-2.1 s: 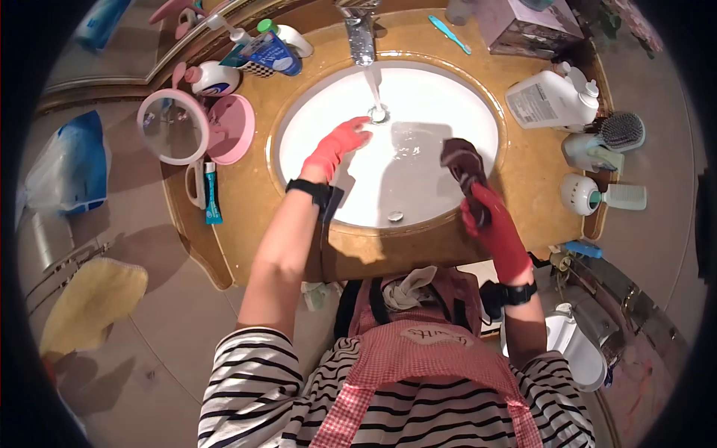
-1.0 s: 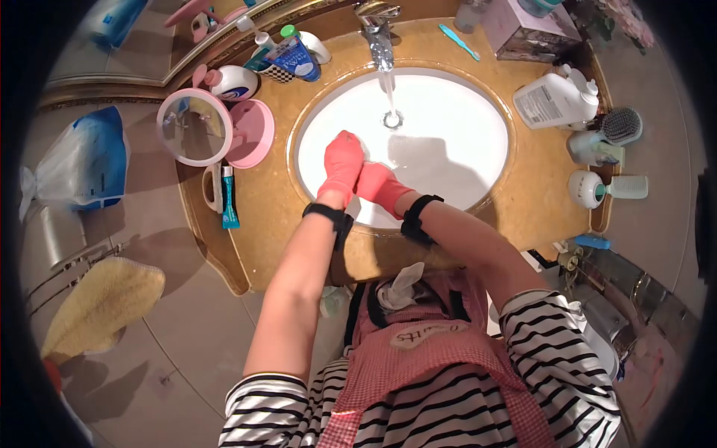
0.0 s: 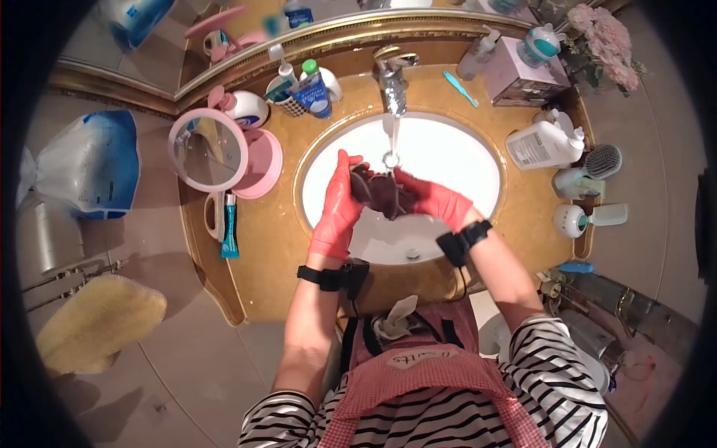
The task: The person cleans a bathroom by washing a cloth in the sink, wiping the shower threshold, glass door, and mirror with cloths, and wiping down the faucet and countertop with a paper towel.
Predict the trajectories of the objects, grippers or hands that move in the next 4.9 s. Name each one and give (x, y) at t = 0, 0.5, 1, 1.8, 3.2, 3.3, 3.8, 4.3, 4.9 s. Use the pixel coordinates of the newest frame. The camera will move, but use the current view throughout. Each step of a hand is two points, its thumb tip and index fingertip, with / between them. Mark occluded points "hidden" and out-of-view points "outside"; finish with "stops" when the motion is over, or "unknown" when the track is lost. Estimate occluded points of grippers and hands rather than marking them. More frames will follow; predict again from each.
dark purple cloth: (381, 192) (402, 208) (396, 215) (520, 239) (528, 231) (528, 230) (521, 232) (527, 237) (479, 256)
left hand: (339, 153)/(359, 158) (321, 197)/(379, 149) (394, 159)/(396, 184) (465, 113)/(465, 93) (471, 183)/(463, 157) (436, 186)/(430, 166) (368, 116)/(392, 121) (406, 96)/(403, 63) (422, 233)/(417, 206)
right hand: (405, 164)/(386, 173) (430, 202)/(399, 209) (386, 231)/(388, 232) (510, 256)/(523, 235) (519, 246)/(531, 229) (519, 247)/(532, 229) (513, 250)/(526, 230) (519, 255)/(530, 234) (490, 261)/(486, 247)

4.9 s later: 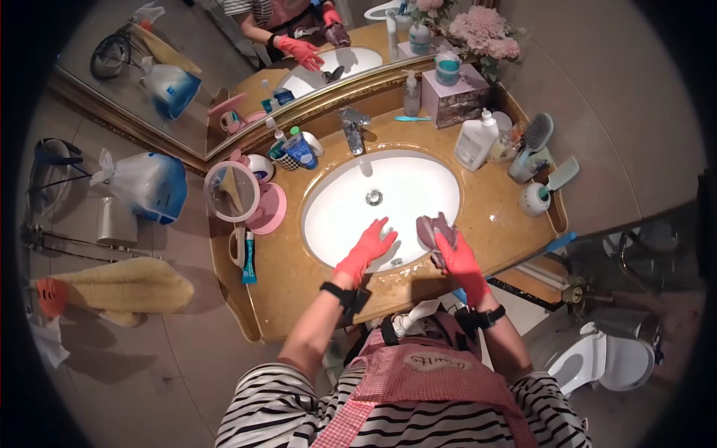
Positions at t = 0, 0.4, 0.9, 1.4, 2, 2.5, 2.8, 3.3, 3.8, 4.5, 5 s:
dark purple cloth: (434, 235) (390, 246) (531, 351) outside outside outside outside outside (560, 446) outside outside
white paper towel: hidden hidden hidden hidden hidden hidden hidden (574, 447) (574, 435) (569, 439) (561, 428)
left hand: (394, 237)/(389, 219) (383, 233)/(395, 231) (521, 357)/(523, 352) outside outside (567, 441)/(567, 444) (565, 444)/(565, 446) (580, 443)/(579, 444) (576, 437)/(582, 424) (564, 442)/(565, 440) (564, 428)/(564, 418)
right hand: (440, 234)/(442, 230) (426, 290)/(431, 265) (530, 353)/(531, 341) outside outside outside outside outside (569, 442)/(568, 445) (567, 440)/(563, 443) outside

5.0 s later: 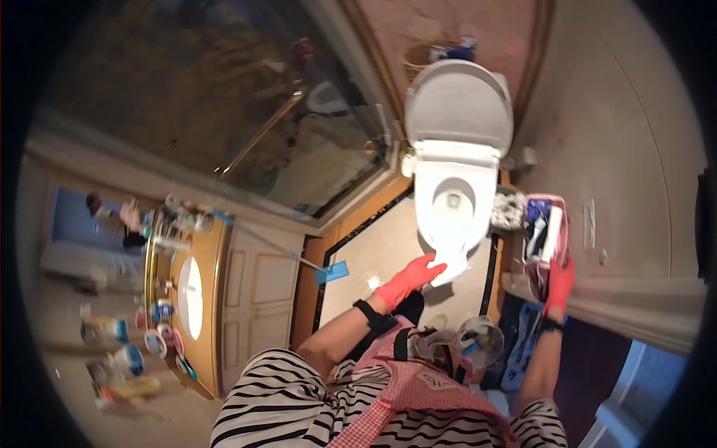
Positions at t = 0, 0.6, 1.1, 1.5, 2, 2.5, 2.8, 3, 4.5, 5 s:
dark purple cloth: (540, 280) (333, 317) (240, 329) (241, 274) (240, 296) (226, 293) (225, 292) (226, 291) (222, 291) (220, 292)
white paper towel: (449, 267) (308, 292) (235, 322) (170, 308) (160, 282) (165, 290) (148, 279) (159, 273) (149, 281) (153, 279)
left hand: (445, 264)/(437, 255) (294, 300)/(283, 289) (233, 321)/(237, 314) (164, 309)/(165, 308) (161, 284)/(159, 282) (166, 293)/(162, 287) (151, 280)/(149, 279) (157, 275)/(157, 273) (148, 280)/(148, 278) (154, 283)/(151, 277)
right hand: (550, 256)/(566, 252) (316, 300)/(323, 294) (231, 327)/(230, 318) (230, 267)/(234, 266) (234, 282)/(239, 282) (221, 280)/(225, 281) (220, 279)/(224, 279) (221, 279)/(225, 279) (219, 280)/(220, 281) (217, 281)/(219, 282)

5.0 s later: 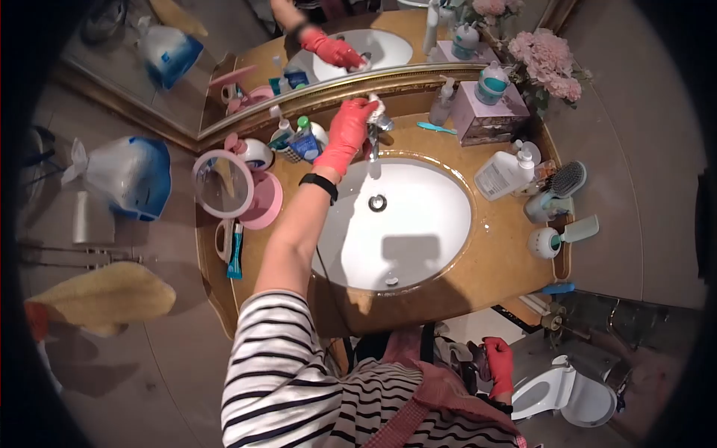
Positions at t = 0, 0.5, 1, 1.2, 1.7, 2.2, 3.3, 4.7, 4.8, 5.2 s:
dark purple cloth: (481, 362) (477, 363) (474, 352) (472, 353) (474, 357) (473, 358) (476, 351) (510, 347) (531, 325) (520, 281)
white paper towel: (375, 109) (356, 110) (362, 111) (410, 182) (384, 169) (370, 147) (372, 161) (499, 291) (473, 317) (402, 370)
left hand: (367, 113)/(380, 102) (351, 113)/(358, 101) (370, 105)/(375, 109) (393, 170)/(408, 163) (369, 154)/(382, 146) (360, 146)/(371, 139) (366, 166)/(373, 156) (491, 294)/(496, 291) (462, 319)/(471, 316) (399, 380)/(407, 372)
right hand: (487, 339)/(485, 338) (483, 337)/(481, 336) (480, 327)/(478, 327) (479, 329)/(476, 328) (476, 331)/(473, 330) (476, 333)/(473, 333) (490, 329)/(486, 327) (534, 329)/(528, 324) (559, 307)/(554, 301) (510, 291)/(520, 276)

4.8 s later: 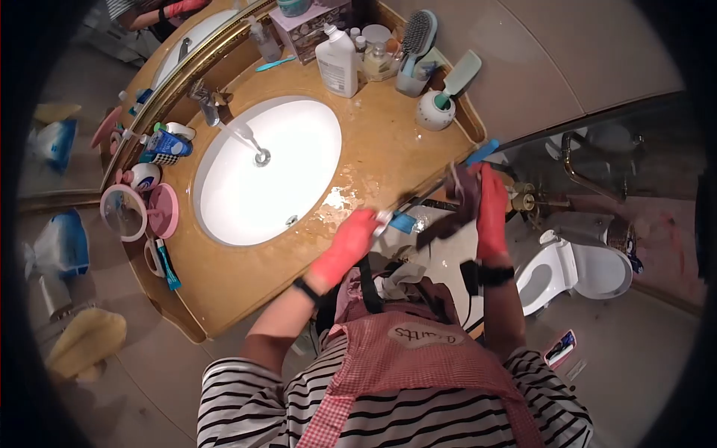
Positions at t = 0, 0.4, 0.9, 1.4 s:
dark purple cloth: (456, 202) (422, 160) (328, 214) (212, 335)
white paper towel: (382, 221) (335, 307) (294, 329) (271, 354)
left hand: (371, 227)/(380, 220) (337, 318)/(340, 307) (299, 334)/(295, 327) (278, 358)/(271, 352)
right hand: (480, 168)/(474, 165) (415, 176)/(418, 155) (310, 232)/(318, 200) (221, 329)/(206, 329)

